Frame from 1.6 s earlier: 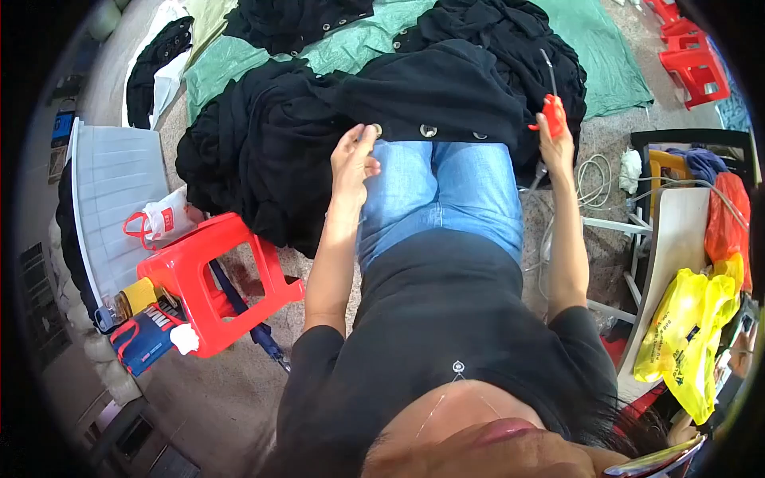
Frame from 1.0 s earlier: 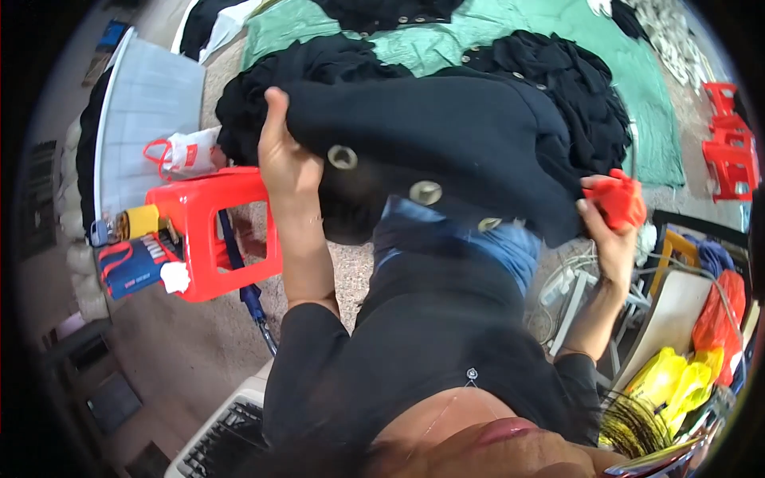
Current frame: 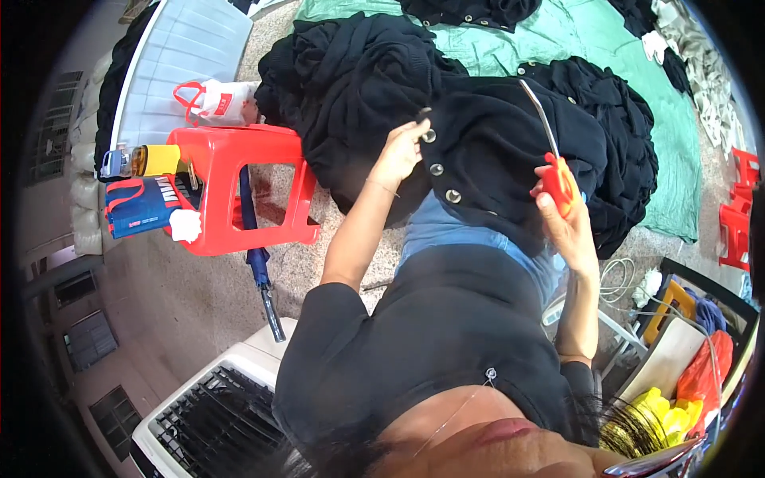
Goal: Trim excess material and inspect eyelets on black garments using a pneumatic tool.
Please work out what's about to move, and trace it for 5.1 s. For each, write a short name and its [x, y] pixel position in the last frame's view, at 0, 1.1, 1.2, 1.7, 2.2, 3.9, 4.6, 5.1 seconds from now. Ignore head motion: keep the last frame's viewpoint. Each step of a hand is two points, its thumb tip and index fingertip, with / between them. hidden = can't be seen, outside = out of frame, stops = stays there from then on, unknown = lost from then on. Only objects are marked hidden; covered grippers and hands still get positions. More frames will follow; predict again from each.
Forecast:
orange-handled air blow gun: [558, 179] [501, 226] [504, 223] [528, 242] [533, 237] [567, 240] [630, 229] [646, 227]
black buttoned cardigan: [496, 149] [507, 148] [506, 149] [510, 150] [512, 148] [517, 135] [513, 172] outside
left hand: [413, 116]/[427, 120] [429, 144]/[440, 147] [427, 146]/[439, 148] [448, 168]/[456, 177] [468, 180]/[472, 184] [472, 188]/[471, 193] [452, 86]/[444, 86] unknown
right hand: [536, 197]/[538, 175] [497, 238]/[515, 235] [498, 235]/[517, 234] [521, 253]/[534, 250] [523, 245]/[534, 242] [551, 242]/[554, 233] [618, 219]/[618, 214] [640, 214]/[646, 212]

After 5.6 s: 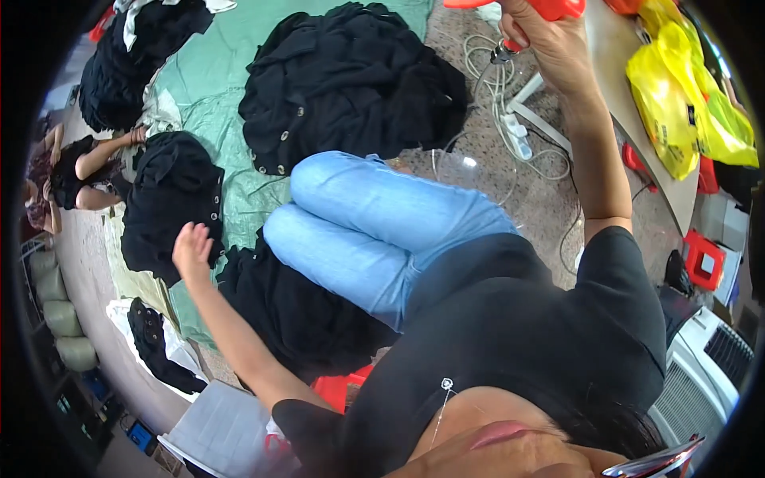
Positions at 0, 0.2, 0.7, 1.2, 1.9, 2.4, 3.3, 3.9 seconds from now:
orange-handled air blow gun: [550, 7] [625, 74] [721, 232] [727, 263] [411, 84] [364, 107] [341, 190] [644, 114]
black buttoned cardigan: [341, 90] [341, 90] [341, 90] [341, 90] [341, 90] [311, 100] [351, 82] [332, 110]
left hand: [184, 228]/[189, 223] [226, 209]/[230, 204] [352, 187]/[351, 168] [356, 197]/[355, 180] [274, 201]/[277, 196] [280, 167]/[271, 167] [332, 175]/[292, 172] [277, 144]/[285, 120]
right hand: outside [596, 32]/outside [711, 226]/[720, 210] [741, 252]/[743, 254] [403, 97]/[407, 87] [348, 125]/[352, 114] [359, 226]/[315, 197] [567, 215]/[648, 108]

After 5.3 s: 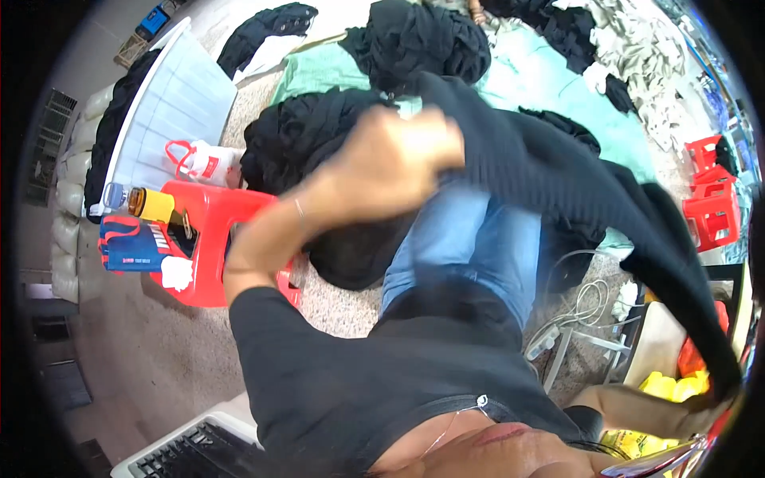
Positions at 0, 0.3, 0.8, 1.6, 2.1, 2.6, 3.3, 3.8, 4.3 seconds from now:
orange-handled air blow gun: hidden [665, 319] [532, 264] [460, 227] [447, 211] [459, 228] [463, 232] [506, 224] [439, 303]
black buttoned cardigan: [550, 167] [493, 217] [492, 219] [476, 199] [475, 195] [475, 203] [467, 201] [466, 207] [468, 219]
left hand: [476, 159]/[492, 149] [463, 266]/[467, 273] [413, 198]/[426, 213] [375, 173]/[384, 169] [392, 176]/[394, 162] [383, 180]/[396, 182] [373, 180]/[384, 179] [388, 210]/[395, 206] [397, 208]/[406, 203]

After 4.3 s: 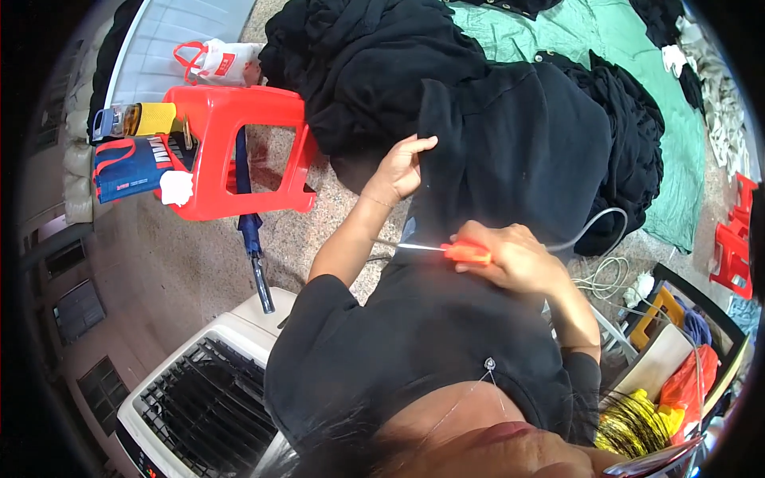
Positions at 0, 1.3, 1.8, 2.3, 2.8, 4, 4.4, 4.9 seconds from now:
orange-handled air blow gun: [463, 252] [648, 201] [664, 283] [622, 233] [567, 213] [484, 178] [510, 199] [526, 205]
black buttoned cardigan: [508, 155] [529, 149] [582, 158] [521, 146] [480, 120] [474, 118] [493, 122] [502, 132]
left hand: [428, 129]/[439, 124] [474, 166]/[474, 125] [386, 24]/[414, 13] [393, 92]/[389, 106] [434, 118]/[440, 121] [355, 98]/[386, 95] [410, 114]/[426, 114] [442, 135]/[451, 137]
right hand: [466, 266]/[472, 243] [637, 196]/[627, 192] [665, 271]/[654, 263] [616, 227]/[617, 220] [555, 231]/[551, 211] [479, 187]/[498, 184] [502, 208]/[519, 204] [515, 215]/[531, 210]

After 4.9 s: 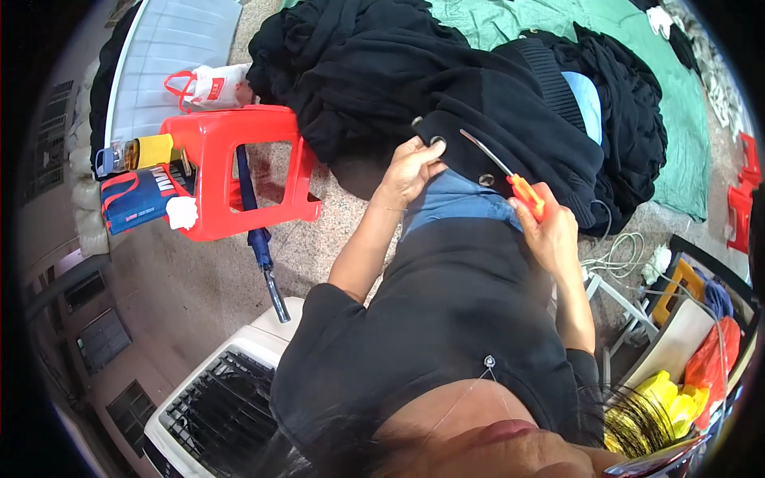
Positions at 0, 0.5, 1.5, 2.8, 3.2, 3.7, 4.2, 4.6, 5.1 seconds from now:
orange-handled air blow gun: [522, 191] [515, 187] [531, 203] [527, 238] [515, 237] [635, 226] [642, 199] [634, 192] [651, 180]
black buttoned cardigan: [490, 119] [493, 114] [495, 111] [482, 122] [485, 121] [478, 108] [466, 124] [481, 123] outside
left hand: [429, 131]/[440, 131] [410, 115]/[430, 118] [415, 121]/[444, 125] [410, 113]/[415, 121] [417, 119]/[423, 120] [535, 226]/[528, 217] [393, 101]/[381, 107] [395, 50]/[403, 59] unknown
right hand: [511, 203]/[529, 195] [507, 198]/[525, 192] [517, 211]/[529, 203] [514, 247]/[529, 237] [507, 248]/[521, 239] [622, 218]/[613, 213] [635, 192]/[631, 184] [624, 183]/[618, 180] [647, 169]/[639, 168]

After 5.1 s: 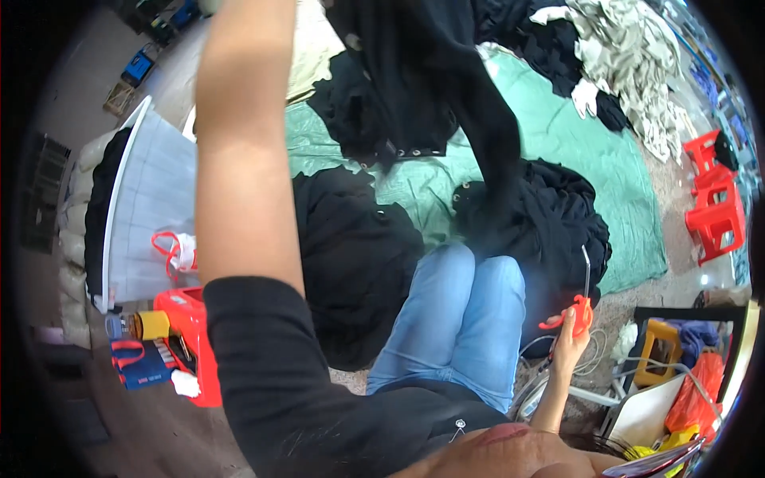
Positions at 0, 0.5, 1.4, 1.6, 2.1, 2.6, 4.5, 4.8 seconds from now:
orange-handled air blow gun: [578, 313] [571, 290] [575, 272] [575, 292] [557, 360] [560, 328] outside [542, 392]
black buttoned cardigan: [418, 66] [396, 97] stops
black buttoned cardigan: [550, 221] [550, 221] [556, 233] [560, 251] [542, 298] [549, 270] [474, 373] [462, 325]
right hand: [572, 307]/[567, 305] [562, 286]/[573, 279] [545, 271]/[591, 267] [540, 298]/[586, 285] [535, 363]/[562, 350] [542, 323]/[565, 319] outside/[619, 472] [525, 414]/[545, 373]

